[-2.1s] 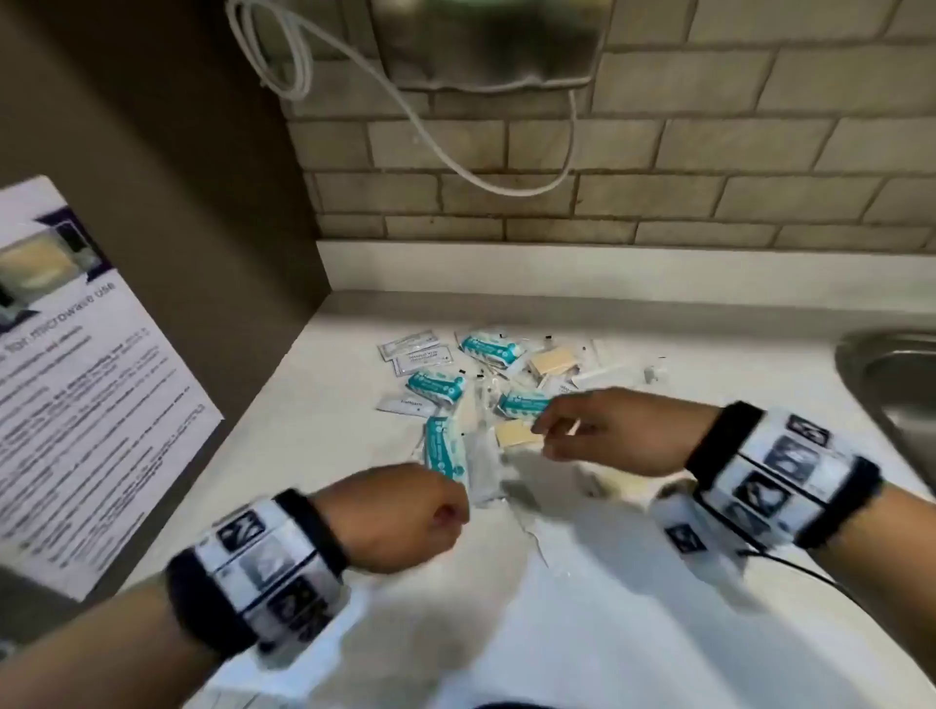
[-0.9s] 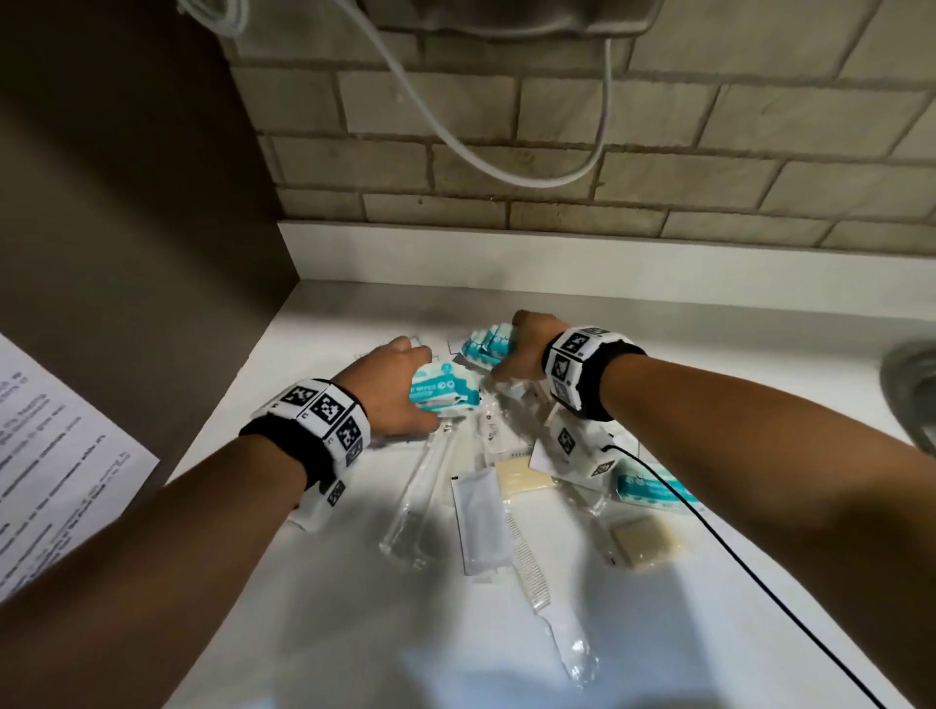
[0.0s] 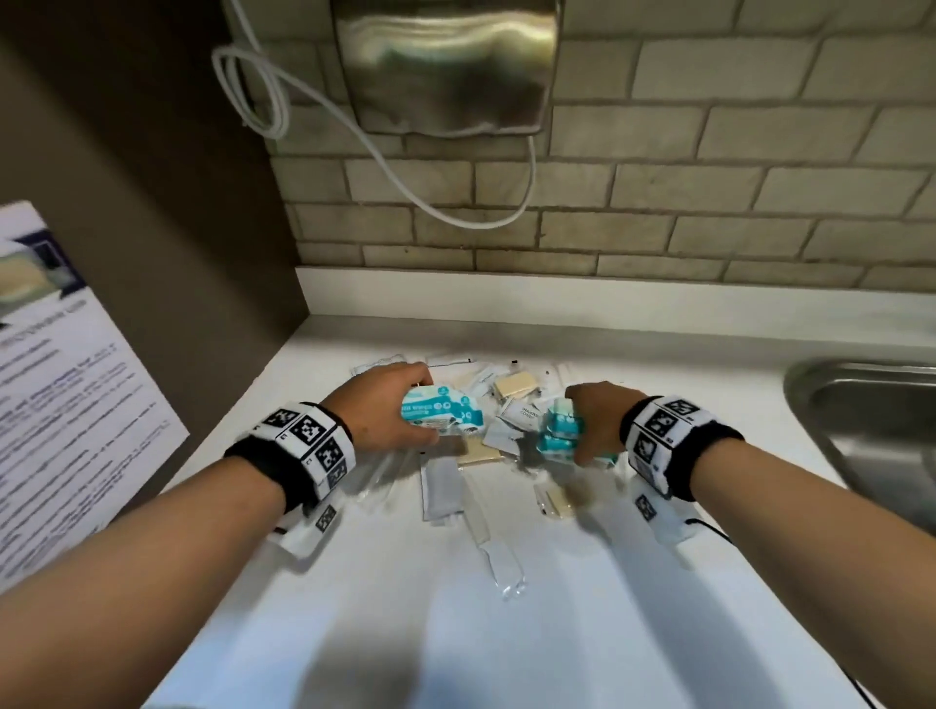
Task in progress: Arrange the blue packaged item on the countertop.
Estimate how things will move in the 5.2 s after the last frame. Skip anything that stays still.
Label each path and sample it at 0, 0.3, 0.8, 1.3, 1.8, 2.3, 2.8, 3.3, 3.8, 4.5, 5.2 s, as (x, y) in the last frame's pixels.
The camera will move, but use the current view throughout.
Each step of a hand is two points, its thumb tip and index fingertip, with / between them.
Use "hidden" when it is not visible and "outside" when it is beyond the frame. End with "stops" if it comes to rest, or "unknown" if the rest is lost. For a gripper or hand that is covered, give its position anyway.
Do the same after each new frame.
blue and white packets: (439, 408) (331, 419) (285, 391) (266, 422) (273, 436) (279, 440) (283, 445) (285, 446) (280, 447) stops
blue and white packets: (560, 430) (459, 375) (318, 343) (287, 353) (316, 347) (315, 344) (292, 363) (289, 362) (281, 364) (290, 367) (291, 366)
left hand: (441, 436)/(432, 402) (332, 447)/(321, 409) (275, 400)/(282, 376) (260, 442)/(272, 406) (307, 408)/(301, 381) (312, 391)/(310, 369) (312, 390)/(302, 368) (313, 389)/(304, 368) (287, 413)/(282, 384) (284, 430)/(274, 403) (263, 451)/(277, 430)
right hand: (578, 463)/(574, 424) (473, 412)/(467, 369) (314, 371)/(339, 341) (270, 379)/(308, 355) (295, 374)/(332, 354) (312, 339)/(325, 329) (302, 367)/(298, 358) (299, 361)/(293, 354) (289, 378)/(280, 374) (282, 401)/(278, 397) (281, 414)/(271, 406)

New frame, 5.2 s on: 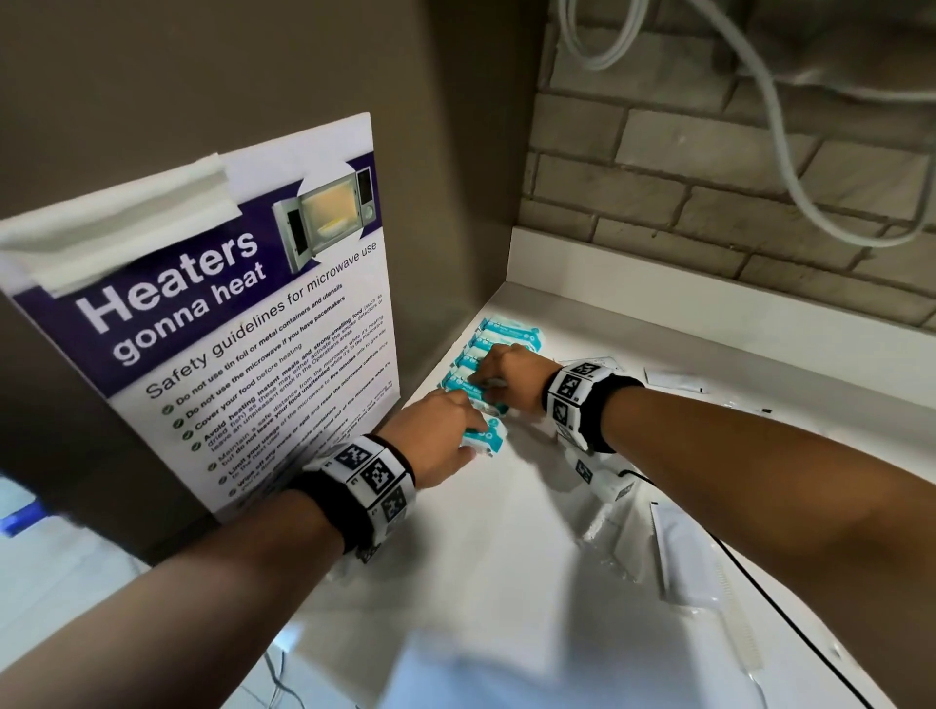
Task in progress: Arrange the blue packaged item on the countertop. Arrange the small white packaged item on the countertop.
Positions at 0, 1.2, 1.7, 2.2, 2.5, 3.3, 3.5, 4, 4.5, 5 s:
blue and white packets: (483, 434) (480, 421) (471, 415) (462, 409) stops
stack of white sachets: hidden (598, 364) (626, 386) (617, 345) (690, 401) (748, 480) (763, 468) (744, 447) (829, 469) (866, 467)
left hand: (479, 443)/(490, 419) (481, 417)/(486, 402) (606, 373)/(612, 370) (594, 344)/(592, 339) (664, 414)/(696, 393) (735, 474)/(707, 466) (744, 462)/(722, 456) (754, 431)/(735, 389) (816, 442)/(808, 438) (909, 487)/(876, 460)
right hand: (483, 394)/(469, 379) (499, 383)/(483, 362) (646, 417)/(630, 405) (648, 386)/(646, 380) (750, 394)/(761, 364) (878, 594)/(881, 606) (858, 548)/(833, 510) (807, 526)/(784, 480) (881, 527)/(890, 492) (862, 523)/(913, 454)

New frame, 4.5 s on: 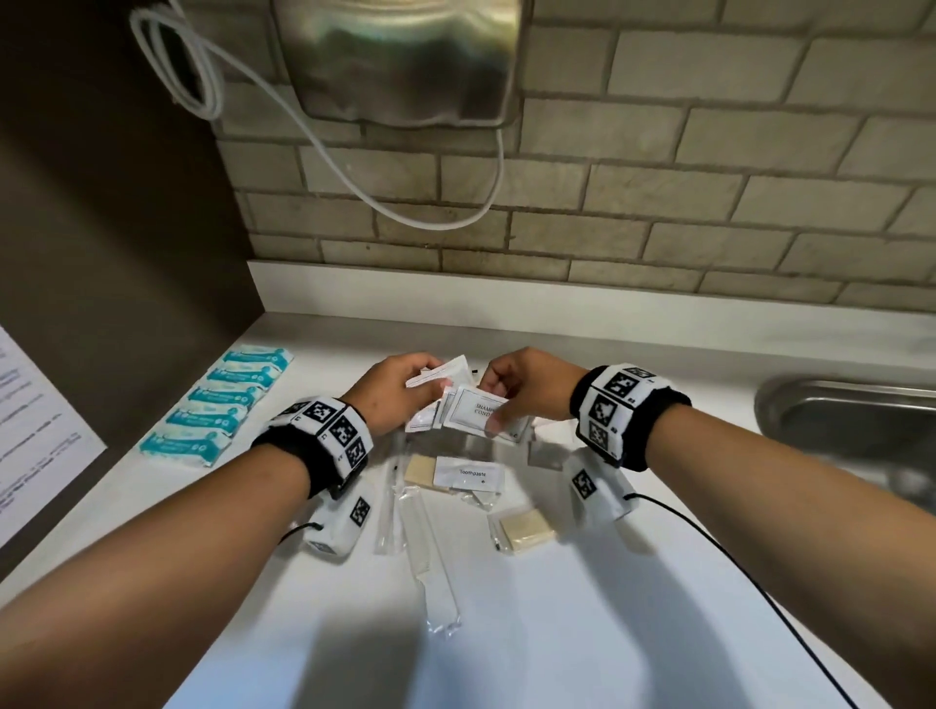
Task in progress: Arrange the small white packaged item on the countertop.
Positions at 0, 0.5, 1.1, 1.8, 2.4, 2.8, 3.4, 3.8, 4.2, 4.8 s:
stack of white sachets: (453, 401) (468, 391) (440, 382) (410, 392) (279, 476) (242, 488) (262, 486) (265, 486) (259, 439) (324, 358)
left hand: (448, 383)/(449, 382) (487, 397)/(482, 385) (438, 373)/(443, 348) (393, 369)/(412, 364) (270, 496)/(291, 450) (233, 498)/(232, 487) (248, 502)/(255, 469) (254, 503)/(262, 472) (238, 449)/(238, 413) (310, 358)/(301, 364)
right hand: (493, 433)/(486, 405) (479, 435)/(501, 373) (533, 437)/(517, 405) (429, 389)/(417, 370) (298, 509)/(297, 448) (249, 499)/(269, 467) (276, 507)/(289, 469) (261, 515)/(287, 481) (286, 455)/(284, 431) (337, 363)/(358, 354)

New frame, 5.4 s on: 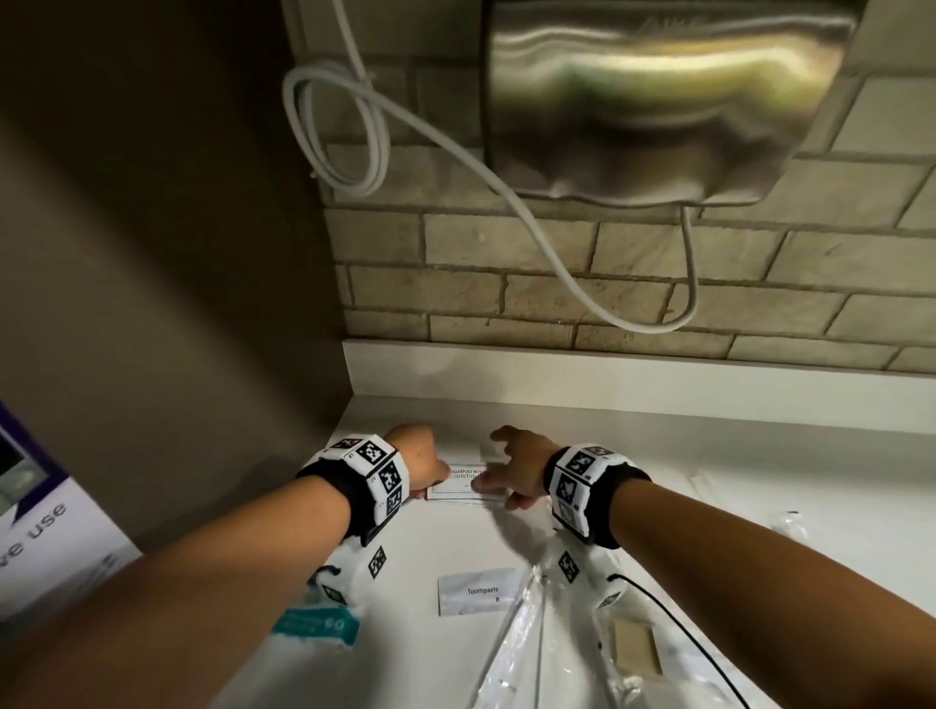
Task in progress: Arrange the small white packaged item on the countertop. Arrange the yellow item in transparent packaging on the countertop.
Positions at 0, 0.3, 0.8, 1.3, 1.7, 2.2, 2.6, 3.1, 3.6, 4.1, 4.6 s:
yellow bars in clear wrappers: (635, 646) (635, 646) (635, 646) (635, 646) (635, 646) (651, 647) (663, 647) (708, 589) (651, 529) (565, 461) (552, 460)
left hand: (446, 470)/(434, 466) (435, 512)/(451, 467) (436, 499)/(445, 482) (443, 494)/(451, 480) (452, 502)/(462, 448) (666, 684)/(645, 630) (663, 686)/(649, 619) (739, 640)/(703, 576) (653, 542)/(647, 509) (563, 467)/(556, 441) (553, 465)/(537, 436)
right hand: (476, 486)/(492, 440) (485, 516)/(481, 462) (479, 507)/(481, 475) (481, 507)/(477, 468) (490, 500)/(481, 438) outside/(741, 648) outside outside/(805, 694) (696, 583)/(667, 476) (655, 536)/(640, 509) (635, 550)/(620, 539)

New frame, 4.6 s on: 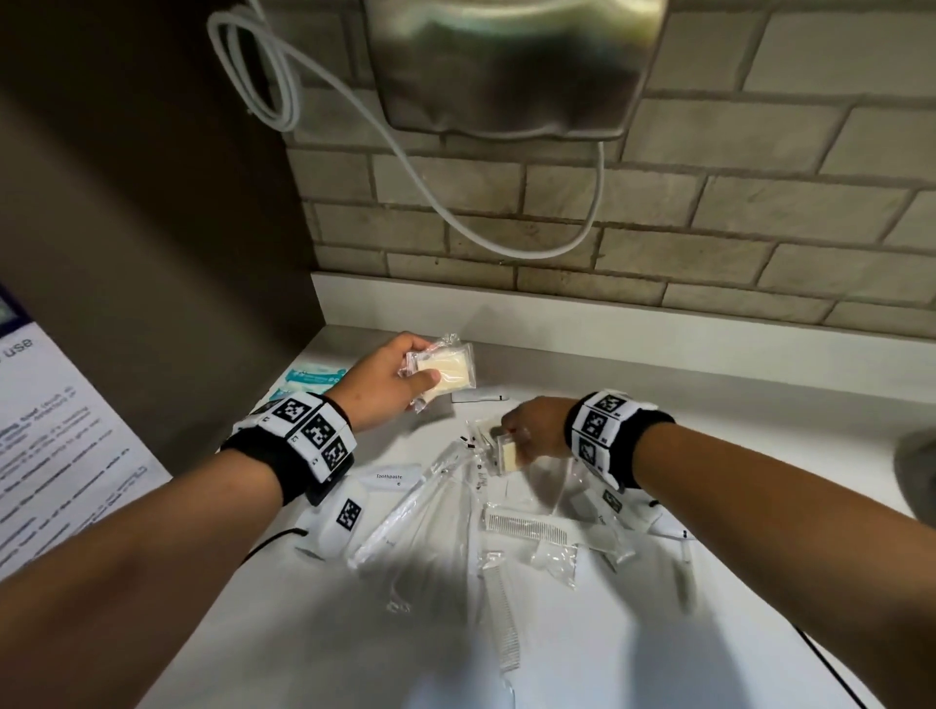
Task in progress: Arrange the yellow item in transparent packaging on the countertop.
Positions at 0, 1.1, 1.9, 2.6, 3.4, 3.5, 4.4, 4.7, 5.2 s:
yellow bars in clear wrappers: (446, 370) (456, 408) (647, 645) (636, 665) (644, 670) (637, 667) stops
left hand: (438, 370)/(434, 348) (446, 412)/(458, 372) (658, 669)/(658, 598) outside/(638, 652) outside/(645, 674) outside/(640, 666) outside/(637, 680) outside/(635, 651) outside/(632, 655)
right hand: (520, 456)/(510, 447) (513, 471)/(503, 435) outside/(666, 608) outside/(663, 666) outside/(652, 654) outside/(649, 659) outside/(658, 669) outside/(651, 658) outside/(656, 663)

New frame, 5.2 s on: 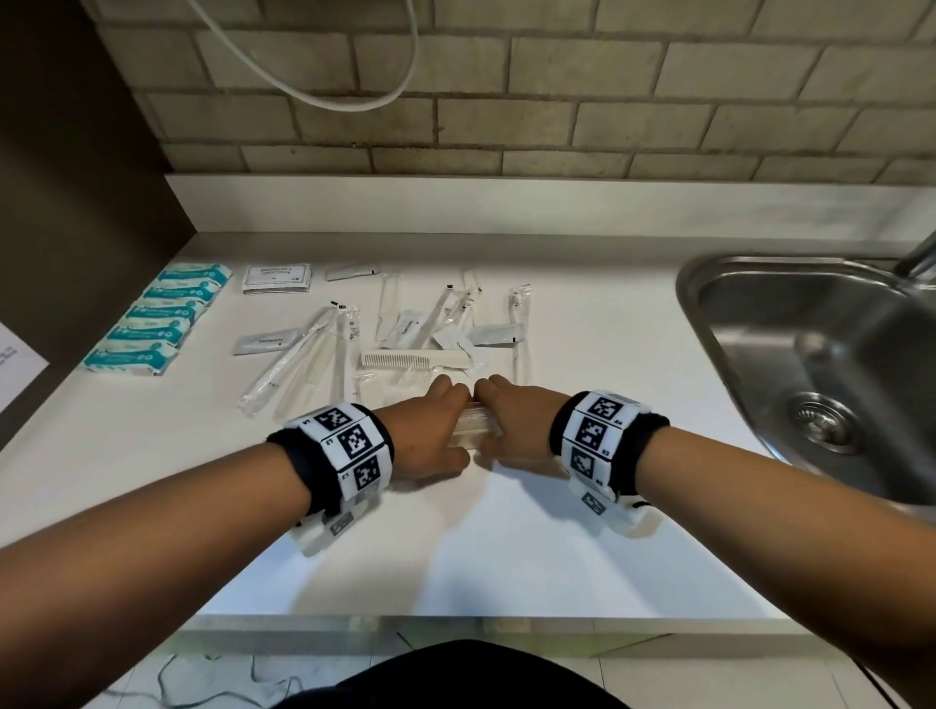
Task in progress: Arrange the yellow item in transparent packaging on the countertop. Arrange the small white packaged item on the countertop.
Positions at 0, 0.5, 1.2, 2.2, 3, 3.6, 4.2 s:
yellow bars in clear wrappers: (472, 422) (447, 379) (254, 282) (258, 309) stops
left hand: (466, 454)/(465, 413) (431, 391)/(431, 347) (231, 278)/(216, 261) (239, 301)/(233, 291) (238, 317)/(246, 282) (237, 323)/(249, 299) (242, 308)/(257, 276)
right hand: (479, 454)/(482, 416) (463, 398)/(463, 366) (253, 285)/(297, 257) (263, 307)/(293, 285) (249, 315)/(267, 279) (266, 321)/(276, 301) (255, 283)/(273, 265)

